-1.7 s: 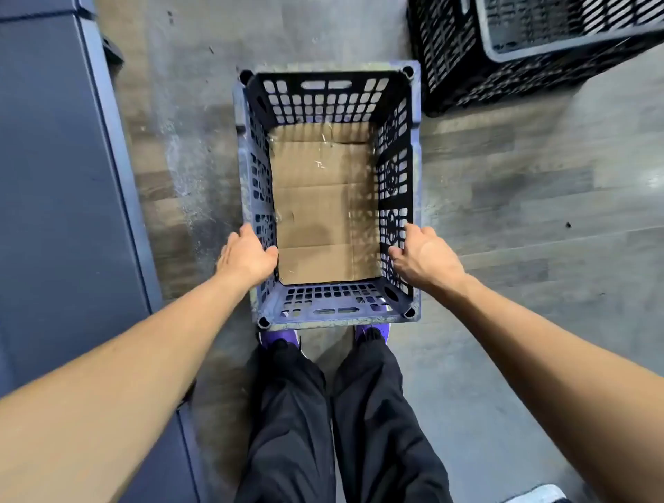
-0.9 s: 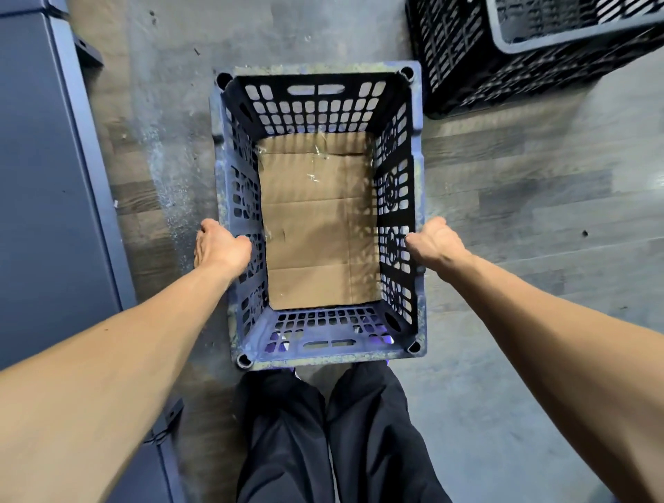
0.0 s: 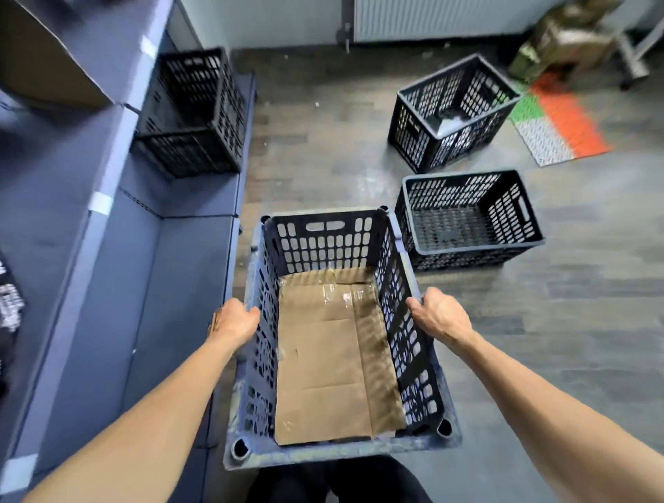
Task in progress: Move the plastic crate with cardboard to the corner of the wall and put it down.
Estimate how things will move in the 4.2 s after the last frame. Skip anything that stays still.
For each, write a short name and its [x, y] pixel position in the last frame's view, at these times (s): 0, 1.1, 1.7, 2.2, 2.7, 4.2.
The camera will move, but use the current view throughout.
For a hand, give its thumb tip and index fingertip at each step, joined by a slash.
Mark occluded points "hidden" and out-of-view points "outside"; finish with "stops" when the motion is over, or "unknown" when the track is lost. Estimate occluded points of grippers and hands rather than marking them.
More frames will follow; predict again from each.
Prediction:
blue plastic crate lined with cardboard: [334, 337] [275, 157] [283, 87] [286, 20] outside outside
left hand: [249, 309]/[240, 317] [189, 105]/[179, 117] [209, 48]/[205, 62] outside outside outside
right hand: [415, 298]/[428, 310] [378, 112]/[383, 138] [364, 52]/[371, 62] outside outside outside

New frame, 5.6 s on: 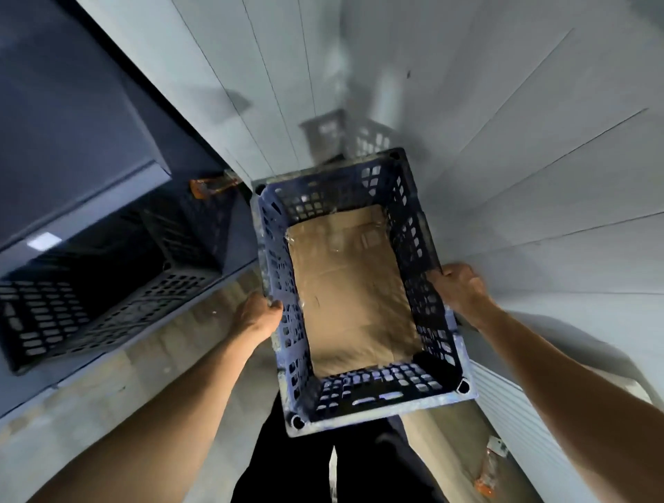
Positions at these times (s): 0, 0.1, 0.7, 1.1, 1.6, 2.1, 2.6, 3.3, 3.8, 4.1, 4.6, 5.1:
blue plastic crate lined with cardboard: [351, 288] [358, 292] [360, 289] [353, 277] [349, 264] [347, 265] [344, 259] [360, 259] [364, 267] [367, 266] [367, 262] [374, 253]
left hand: [279, 301]/[270, 316] [290, 301]/[283, 311] [309, 292]/[304, 301] [315, 286]/[306, 294] [330, 290]/[317, 291] [334, 289]/[325, 281] [346, 304]/[334, 299] [360, 312]/[353, 311] [347, 300]/[337, 295] [352, 305]/[338, 297] [356, 336]/[349, 323] [368, 406]/[369, 386]
right hand: [429, 272]/[434, 287] [425, 273]/[431, 286] [402, 261]/[409, 270] [393, 250]/[399, 258] [383, 258]/[384, 253] [406, 277]/[408, 278] [412, 316]/[415, 314] [417, 326]/[422, 316] [410, 342]/[417, 327] [414, 341]/[423, 325] [391, 371]/[402, 361] [368, 440]/[378, 440]

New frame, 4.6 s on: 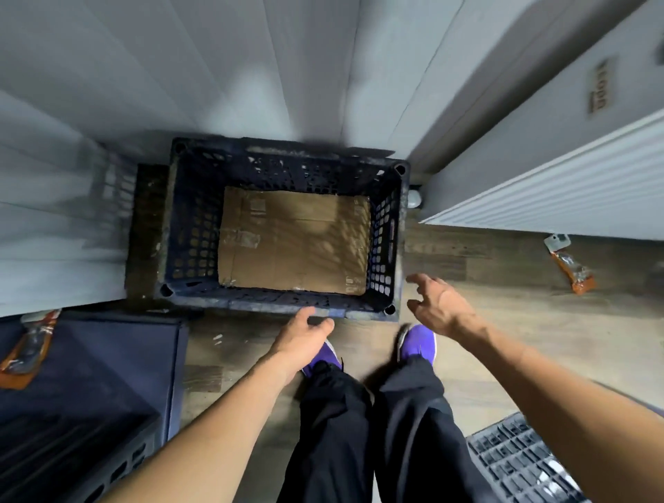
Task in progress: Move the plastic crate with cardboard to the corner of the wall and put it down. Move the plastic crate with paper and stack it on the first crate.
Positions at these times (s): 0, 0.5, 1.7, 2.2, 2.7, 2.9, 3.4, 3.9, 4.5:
blue plastic crate lined with cardboard: [288, 230] [284, 215] stops
black plastic crate with white paper: [529, 462] [529, 462] [529, 462] outside [599, 502] outside outside [485, 489] outside
left hand: [336, 319]/[319, 311] [434, 376]/[411, 349] outside outside/[622, 467] outside/[645, 487] outside outside outside outside
right hand: [413, 304]/[410, 279] [473, 398]/[479, 380] outside outside outside outside outside outside outside

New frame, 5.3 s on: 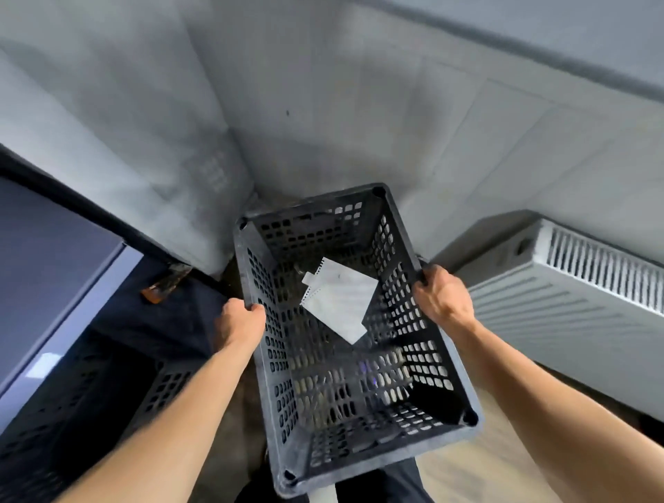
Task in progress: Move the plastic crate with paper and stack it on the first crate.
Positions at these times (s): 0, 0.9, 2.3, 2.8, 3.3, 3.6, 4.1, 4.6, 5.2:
black plastic crate with white paper: [348, 332] [344, 251] [345, 232] [332, 237] [336, 244] stops
left hand: [255, 304]/[253, 316] [296, 288]/[289, 303] [317, 289]/[309, 284] [305, 297]/[307, 284] [302, 288]/[304, 289] [298, 288]/[302, 289] [297, 280]/[304, 280] [302, 291]/[306, 287] [303, 287]/[306, 284]
right hand: [420, 281]/[421, 280] [376, 198]/[375, 196] [344, 283]/[345, 280] [328, 305]/[344, 305] [375, 320]/[381, 324] [370, 324]/[375, 324] [374, 318]/[376, 319] [356, 322]/[370, 329] [360, 320]/[376, 329]

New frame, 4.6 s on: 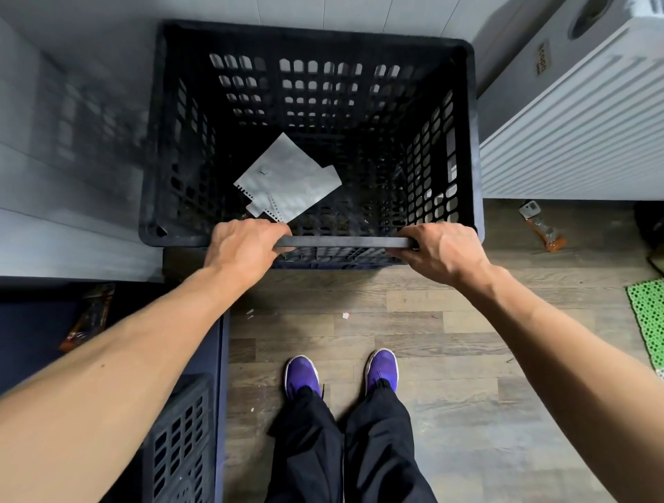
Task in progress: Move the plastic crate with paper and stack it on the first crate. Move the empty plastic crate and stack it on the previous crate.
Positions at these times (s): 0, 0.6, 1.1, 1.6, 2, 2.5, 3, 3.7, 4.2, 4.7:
black plastic crate with white paper: [313, 145] [312, 143] [314, 148] [320, 148] [318, 150] [342, 147] [340, 145] [328, 161] stops
left hand: [285, 240]/[288, 232] [284, 234]/[285, 228] [291, 237]/[283, 234] [281, 240]/[279, 237] [283, 243]/[281, 235] [288, 241]/[289, 228] [291, 249]/[284, 223] [296, 456]/[264, 413] [326, 485]/[303, 436] [370, 451]/[359, 400]
right hand: [385, 245]/[403, 246] [387, 240]/[413, 242] [393, 250]/[405, 250] [403, 245]/[407, 240] [388, 253]/[392, 223] [301, 244]/[325, 236] [320, 243]/[329, 235] [342, 289]/[337, 229] [389, 378]/[377, 317] [420, 448]/[430, 390]

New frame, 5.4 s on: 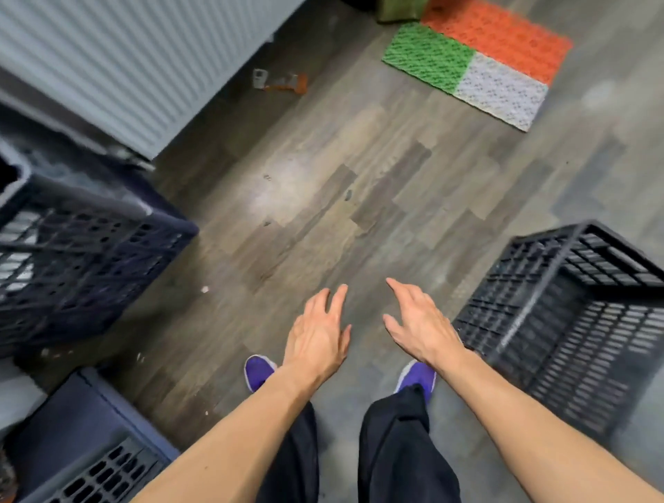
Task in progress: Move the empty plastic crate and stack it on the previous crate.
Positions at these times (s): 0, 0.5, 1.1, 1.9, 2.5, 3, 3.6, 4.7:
empty black plastic crate: [565, 327] [565, 327] [565, 327] [548, 331] [481, 322] [336, 321] [29, 334] outside
left hand: [351, 322]/[341, 280] [563, 351]/[568, 313] [545, 340]/[554, 308] [535, 295]/[527, 281] [440, 280]/[427, 280] [211, 336]/[195, 338] outside unknown
right hand: [385, 313]/[392, 275] [586, 371]/[595, 347] [608, 404]/[624, 398] [626, 393]/[623, 397] [586, 336]/[591, 348] [437, 276]/[437, 282] [12, 130]/[89, 128] unknown

